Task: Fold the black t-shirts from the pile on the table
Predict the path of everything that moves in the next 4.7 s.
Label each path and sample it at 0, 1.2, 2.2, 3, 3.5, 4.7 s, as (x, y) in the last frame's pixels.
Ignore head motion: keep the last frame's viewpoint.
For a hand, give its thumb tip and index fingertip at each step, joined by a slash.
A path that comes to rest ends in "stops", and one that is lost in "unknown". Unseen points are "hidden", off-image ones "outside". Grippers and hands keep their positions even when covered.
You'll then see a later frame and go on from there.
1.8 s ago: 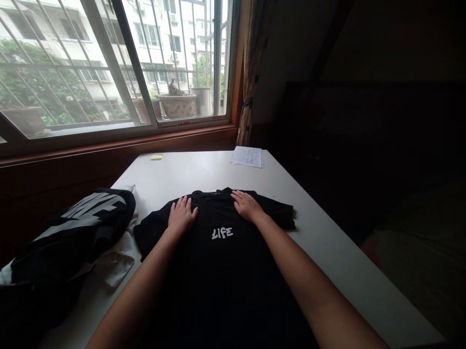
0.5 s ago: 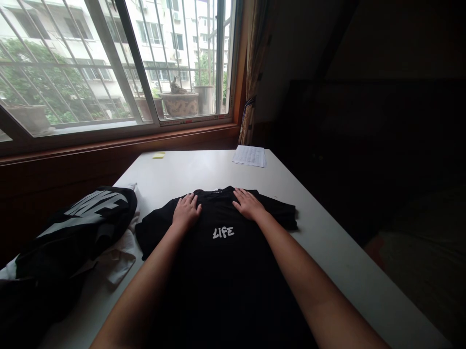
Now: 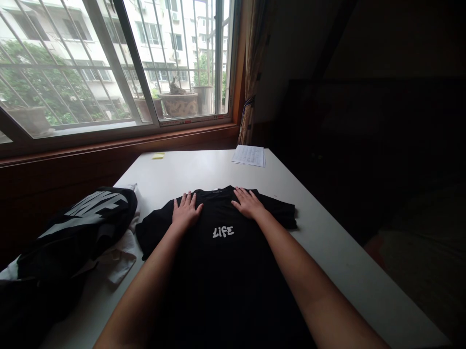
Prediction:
black t-shirt with small white LIFE print: (224, 261) (224, 261) (224, 261) (220, 246) (221, 250) (222, 250)
right hand: (232, 201)/(234, 190) (229, 216)/(232, 201) (269, 206)/(264, 199) (267, 196)/(264, 194) (273, 215)/(270, 213) (274, 207)/(273, 202)

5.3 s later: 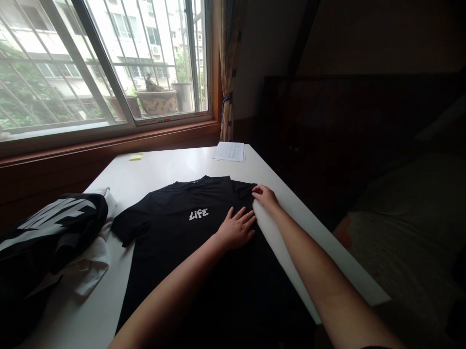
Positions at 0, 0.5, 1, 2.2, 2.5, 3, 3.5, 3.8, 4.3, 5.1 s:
left hand: (255, 232)/(257, 218) (264, 239)/(264, 221) (265, 253)/(264, 231) (259, 235)/(260, 221) (253, 224)/(260, 218) (254, 210)/(255, 213) (257, 210)/(255, 212) (258, 208)/(255, 208) (259, 210)/(257, 211) (254, 213)/(257, 212)
right hand: (253, 193)/(253, 192) (251, 193)/(252, 192) (251, 192)/(252, 191) (257, 195)/(258, 192) (263, 220)/(266, 221) (263, 229)/(265, 233) (259, 224)/(260, 224) (263, 221)/(261, 221) (266, 223)/(264, 223) (261, 217)/(261, 218)

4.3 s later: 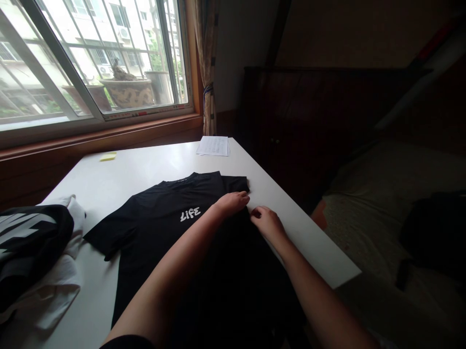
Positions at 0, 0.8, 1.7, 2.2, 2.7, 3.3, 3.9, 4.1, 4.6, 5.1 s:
left hand: (246, 204)/(245, 205) (241, 208)/(244, 206) (149, 243)/(150, 235) (137, 253)/(142, 235) (135, 253)/(139, 239) (133, 254)/(134, 256) (141, 252)/(145, 251) (148, 256)/(155, 243) (156, 263)/(163, 241) (156, 267)/(163, 243)
right hand: (253, 216)/(252, 216) (248, 211)/(248, 212) (252, 208)/(252, 211) (252, 208)/(244, 204) (250, 210)/(248, 210) (251, 207)/(251, 208) (258, 206)/(256, 206) (260, 201)/(257, 201) (253, 212)/(247, 202) (262, 217)/(257, 205)

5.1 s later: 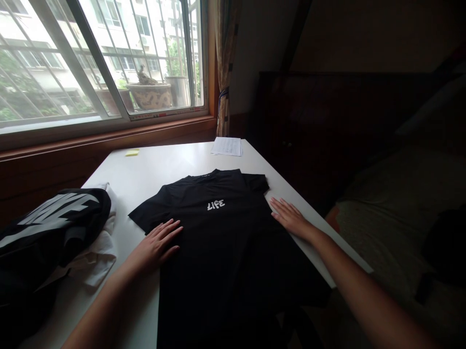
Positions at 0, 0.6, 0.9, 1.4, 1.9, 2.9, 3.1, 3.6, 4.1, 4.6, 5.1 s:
black t-shirt with small white LIFE print: (218, 238) (219, 238) (219, 238) (219, 238) (219, 238) (219, 238) (218, 238) (208, 241) stops
left hand: (177, 248)/(184, 228) (177, 247)/(184, 230) (178, 246)/(184, 230) (178, 246)/(183, 230) (178, 246)/(183, 230) (176, 243)/(180, 224) (171, 238)/(173, 221) (152, 234)/(155, 225) (160, 231)/(166, 224) (166, 238)/(173, 225) (180, 225)/(186, 219)
right hand: (274, 214)/(269, 202) (274, 214)/(273, 215) (272, 206)/(271, 209) (268, 209)/(269, 211) (273, 208)/(274, 208) (260, 214)/(261, 201) (259, 215)/(260, 201) (253, 218)/(254, 206) (252, 188)/(257, 186) (245, 197)/(236, 195) (259, 207)/(253, 207)

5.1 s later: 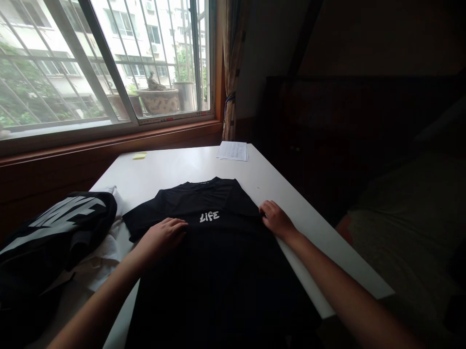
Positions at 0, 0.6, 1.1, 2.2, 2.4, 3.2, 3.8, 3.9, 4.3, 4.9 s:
left hand: (184, 232)/(190, 226) (237, 185)/(232, 176) (240, 185)/(236, 176) (229, 192)/(235, 191) (231, 191)/(232, 193) (242, 193)/(242, 184) (247, 199)/(248, 189) (247, 199)/(247, 185) (243, 192)/(247, 184) (244, 197)/(244, 187)

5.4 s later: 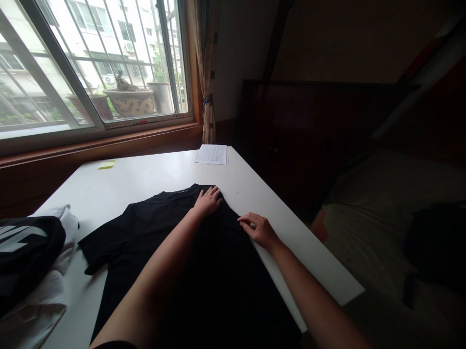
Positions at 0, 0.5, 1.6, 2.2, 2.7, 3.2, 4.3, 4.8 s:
black t-shirt with small white LIFE print: (191, 260) (194, 260) (191, 260) (192, 261) (196, 263) (190, 268) (197, 270) (199, 269)
left hand: (221, 200)/(222, 190) (211, 210)/(215, 192) (223, 204)/(225, 193) (221, 210)/(226, 198) (192, 249)/(198, 229) (104, 269)/(111, 249) (100, 286)/(109, 276) (103, 270)/(112, 258)
right hand: (243, 223)/(240, 223) (244, 221)/(241, 219) (239, 224)/(233, 226) (237, 228)/(237, 227) (237, 229)/(240, 230) (225, 217)/(219, 207) (213, 216)/(216, 202) (213, 216)/(217, 202)

